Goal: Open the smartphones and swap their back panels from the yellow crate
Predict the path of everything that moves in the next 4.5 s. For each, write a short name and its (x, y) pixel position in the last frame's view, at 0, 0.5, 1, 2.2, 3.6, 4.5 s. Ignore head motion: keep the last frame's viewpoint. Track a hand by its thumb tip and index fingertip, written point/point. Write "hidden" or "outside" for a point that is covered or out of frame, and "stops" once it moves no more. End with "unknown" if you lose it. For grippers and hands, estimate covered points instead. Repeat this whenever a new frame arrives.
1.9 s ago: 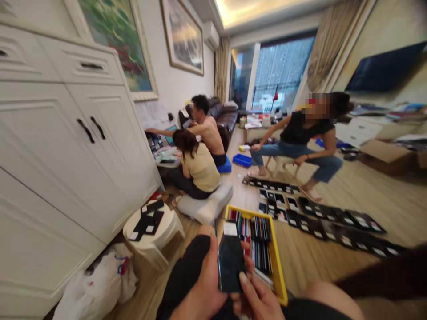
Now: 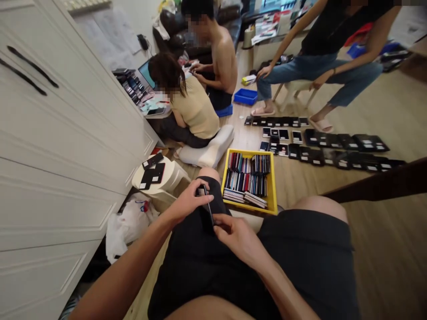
black smartphone with white label: (207, 207) (205, 209) (207, 211) (211, 208) (227, 205) (232, 203)
left hand: (213, 197)/(209, 189) (212, 201)/(209, 190) (215, 206)/(210, 188) (211, 193)/(209, 187) (226, 186)/(223, 179) (227, 177)/(225, 186)
right hand: (216, 227)/(205, 218) (215, 227)/(204, 218) (218, 227)/(206, 222) (223, 230)/(216, 215) (237, 216)/(229, 222) (241, 215)/(239, 238)

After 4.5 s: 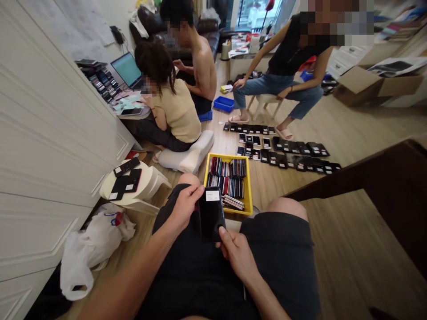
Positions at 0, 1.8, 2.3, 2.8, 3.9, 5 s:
turquoise-backed smartphone: (126, 167) (126, 167) (131, 166) (128, 154) (190, 218) (191, 231)
thin red rubber band: hidden hidden hidden hidden (191, 206) (187, 230)
left hand: (207, 186)/(205, 196) (161, 185)/(161, 179) (131, 159)/(129, 158) (127, 155)/(129, 159) (173, 193)/(203, 207) (193, 220)/(198, 209)

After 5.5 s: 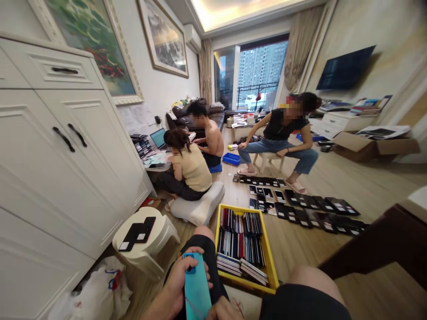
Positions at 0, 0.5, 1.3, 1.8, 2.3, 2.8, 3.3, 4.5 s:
turquoise-backed smartphone: (197, 286) (173, 256) (187, 269) (189, 267) (186, 269) stops
thin red rubber band: (214, 298) (233, 304) stops
left hand: (198, 262)/(200, 252) (177, 230)/(177, 230) (179, 223)/(189, 231) (182, 233)/(196, 241) (183, 233)/(189, 239) (187, 236)/(188, 238) (187, 238)/(189, 239) (189, 252)/(183, 239)

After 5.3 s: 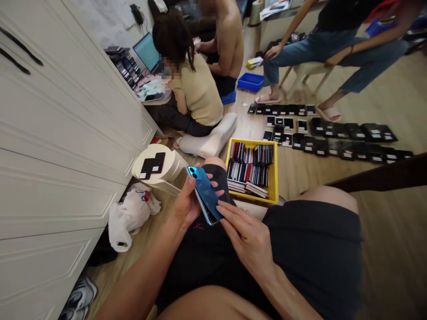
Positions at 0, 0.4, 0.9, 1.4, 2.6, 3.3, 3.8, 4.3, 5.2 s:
turquoise-backed smartphone: (206, 196) (205, 198) (204, 200) (207, 198) (214, 203) (218, 219) (222, 237) (229, 230) (229, 225)
left hand: (196, 176)/(199, 165) (195, 178)/(200, 168) (190, 172)/(203, 165) (189, 169)/(210, 167) (200, 172)/(224, 173) (210, 190)/(216, 171) (229, 227)/(226, 195) (235, 242)/(235, 201) (233, 222)/(244, 213)
right hand: (224, 218)/(216, 208) (224, 220)/(214, 211) (217, 227)/(209, 217) (216, 226)/(208, 219) (227, 227)/(228, 205) (230, 244)/(225, 252) (234, 254)/(230, 269) (249, 245)/(246, 271) (243, 247)/(246, 270)

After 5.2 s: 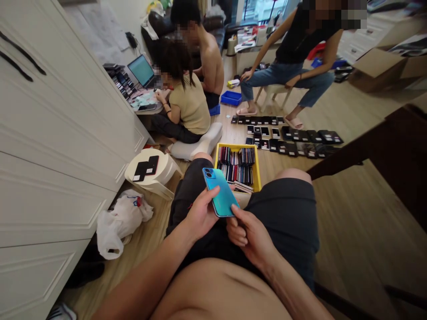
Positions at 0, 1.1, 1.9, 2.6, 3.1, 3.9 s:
turquoise-backed smartphone: (220, 192) (226, 188) (214, 184) (217, 191) (214, 189) (208, 191)
left hand: (223, 186)/(231, 184) (221, 187)/(240, 185) (224, 189)/(207, 169) (219, 186)/(215, 176) (222, 189)/(200, 168) (209, 182)/(214, 180)
right hand: (231, 204)/(235, 225) (222, 217)/(218, 226) (225, 213)/(220, 200) (228, 210)/(223, 203) (226, 212)/(222, 203) (219, 218)/(209, 207)

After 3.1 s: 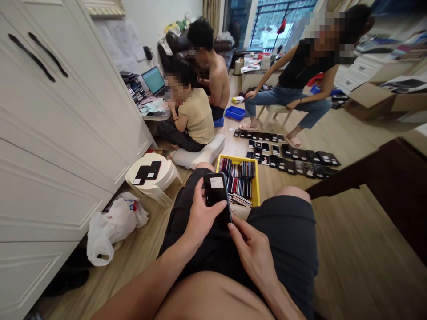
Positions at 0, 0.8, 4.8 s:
turquoise-backed smartphone: (218, 200) (212, 201) (198, 169)
left hand: (225, 200)/(205, 178) (213, 192)/(217, 191) (184, 165)/(207, 154)
right hand: (228, 224)/(224, 214) (221, 230)/(212, 218) (265, 210)/(271, 221)

